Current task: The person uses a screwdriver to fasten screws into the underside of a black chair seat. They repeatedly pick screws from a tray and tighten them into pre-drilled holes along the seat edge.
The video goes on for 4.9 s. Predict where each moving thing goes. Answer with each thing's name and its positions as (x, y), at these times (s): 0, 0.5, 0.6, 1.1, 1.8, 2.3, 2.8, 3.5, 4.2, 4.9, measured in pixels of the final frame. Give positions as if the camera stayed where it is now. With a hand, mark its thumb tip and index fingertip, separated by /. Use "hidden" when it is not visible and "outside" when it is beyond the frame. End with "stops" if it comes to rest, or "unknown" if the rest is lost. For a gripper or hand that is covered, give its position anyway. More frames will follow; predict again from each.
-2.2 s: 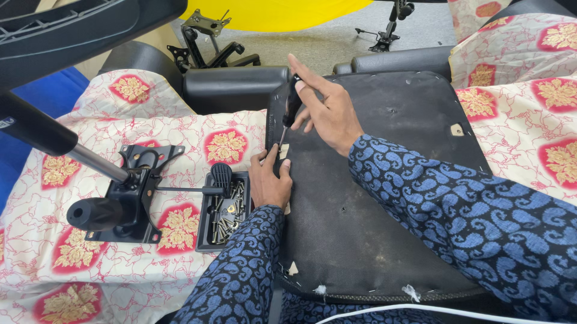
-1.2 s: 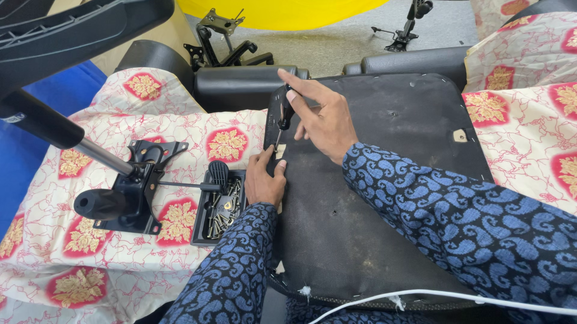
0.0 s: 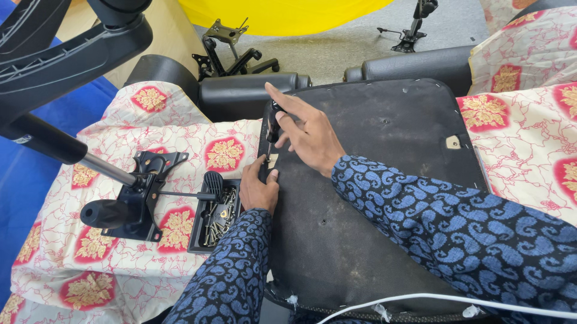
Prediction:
black-handled screwdriver: (273, 127) (269, 126) (266, 128) (264, 121) (262, 123) (261, 126) (256, 129) (261, 128) (253, 128) (266, 126)
right hand: (279, 117)/(269, 87) (271, 113)/(261, 83) (265, 118)/(256, 93) (262, 99)/(257, 75) (260, 105)/(256, 88) (258, 108)/(255, 92) (252, 110)/(250, 95) (254, 106)/(252, 88) (251, 110)/(245, 79) (262, 114)/(261, 95)

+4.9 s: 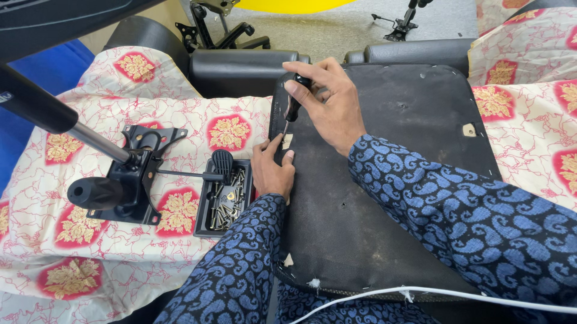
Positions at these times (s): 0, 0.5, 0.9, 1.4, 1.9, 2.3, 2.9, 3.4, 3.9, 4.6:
black-handled screwdriver: (293, 104) (299, 105) (296, 102) (290, 106) (290, 113) (290, 111) (281, 108) (276, 109) (278, 108) (282, 111)
left hand: (291, 155)/(280, 135) (296, 139)/(280, 127) (302, 113)/(291, 102) (299, 119)/(272, 89) (302, 149)/(277, 130) (301, 161)/(279, 140) (298, 159)/(278, 139) stops
right hand: (292, 90)/(290, 70) (299, 87)/(295, 66) (299, 88)/(293, 63) (283, 98)/(282, 74) (290, 97)/(281, 67) (292, 94)/(288, 72) (283, 85)/(273, 48) (278, 87)/(273, 60) (278, 88)/(271, 61) (280, 95)/(278, 73)

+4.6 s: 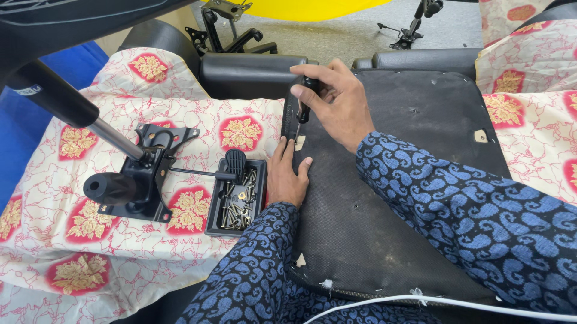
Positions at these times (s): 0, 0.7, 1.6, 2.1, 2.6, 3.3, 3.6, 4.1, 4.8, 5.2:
black-handled screwdriver: (304, 109) (317, 104) (544, 173) (523, 188) (545, 197) stops
left hand: (309, 159)/(289, 139) (308, 159)/(290, 139) (298, 162)/(293, 143) (298, 167)/(294, 144) (301, 164)/(296, 147) (242, 203)/(229, 187) (245, 199)/(238, 179) (239, 200)/(235, 186) (248, 198)/(242, 192) (251, 193)/(243, 191)
right hand: (299, 94)/(297, 73) (313, 94)/(309, 60) (566, 192)/(557, 191) (554, 205)/(554, 202) (443, 160)/(438, 156) (281, 173)/(278, 168) (263, 193)/(258, 183) (263, 191)/(260, 186) stops

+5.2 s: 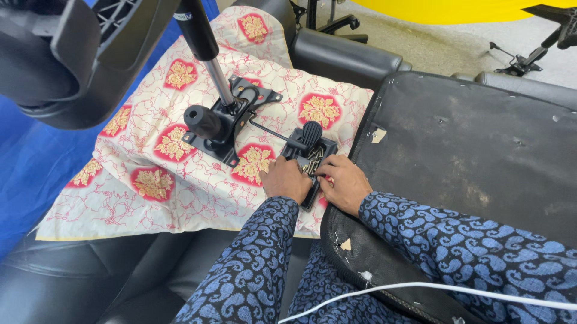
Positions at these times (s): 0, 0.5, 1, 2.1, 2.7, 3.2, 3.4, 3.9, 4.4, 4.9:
metal screw: hidden hidden hidden hidden (399, 169) (411, 186) (402, 192) (362, 191) stops
left hand: (303, 176)/(296, 172) (300, 176)/(297, 168) (303, 177)/(300, 170) (304, 164)/(303, 157) (391, 166)/(391, 163) (396, 186)/(393, 174) (364, 201)/(358, 176) (354, 206)/(350, 184) (356, 205)/(352, 186) (353, 201)/(349, 188)
right hand: (321, 180)/(319, 174) (322, 180)/(319, 175) (321, 182)/(318, 173) (378, 179)/(371, 170) (401, 179)/(397, 172) (422, 190)/(420, 179) (411, 195)/(412, 185) (367, 189)/(367, 178) (366, 193)/(362, 183) (355, 195)/(360, 188)

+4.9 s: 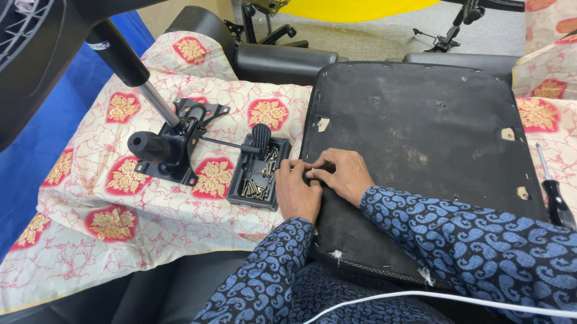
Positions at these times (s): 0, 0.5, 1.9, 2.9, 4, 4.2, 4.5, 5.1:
black-handled screwdriver: (552, 189) (552, 189) (369, 131) (328, 124) (315, 127) (313, 134) (311, 126) (310, 132)
right hand: (311, 173)/(316, 167) (457, 136)/(463, 133) (361, 117)/(373, 82) (321, 114)/(332, 71) (318, 126)/(310, 91) (310, 132)/(304, 103) (321, 122)/(311, 88) (306, 123)/(302, 100)

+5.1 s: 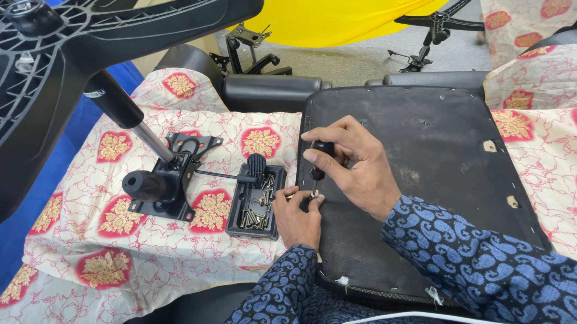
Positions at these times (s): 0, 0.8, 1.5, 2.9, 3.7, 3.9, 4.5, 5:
black-handled screwdriver: (319, 166) (317, 165) (319, 163) (323, 156) (321, 156) (319, 162) (325, 160) (329, 157)
right hand: (310, 154)/(304, 132) (316, 156)/(308, 131) (316, 151)/(308, 126) (329, 146)/(318, 119) (322, 145)/(314, 121) (316, 154)/(309, 135) (328, 146)/(315, 125) (336, 137)/(321, 114)

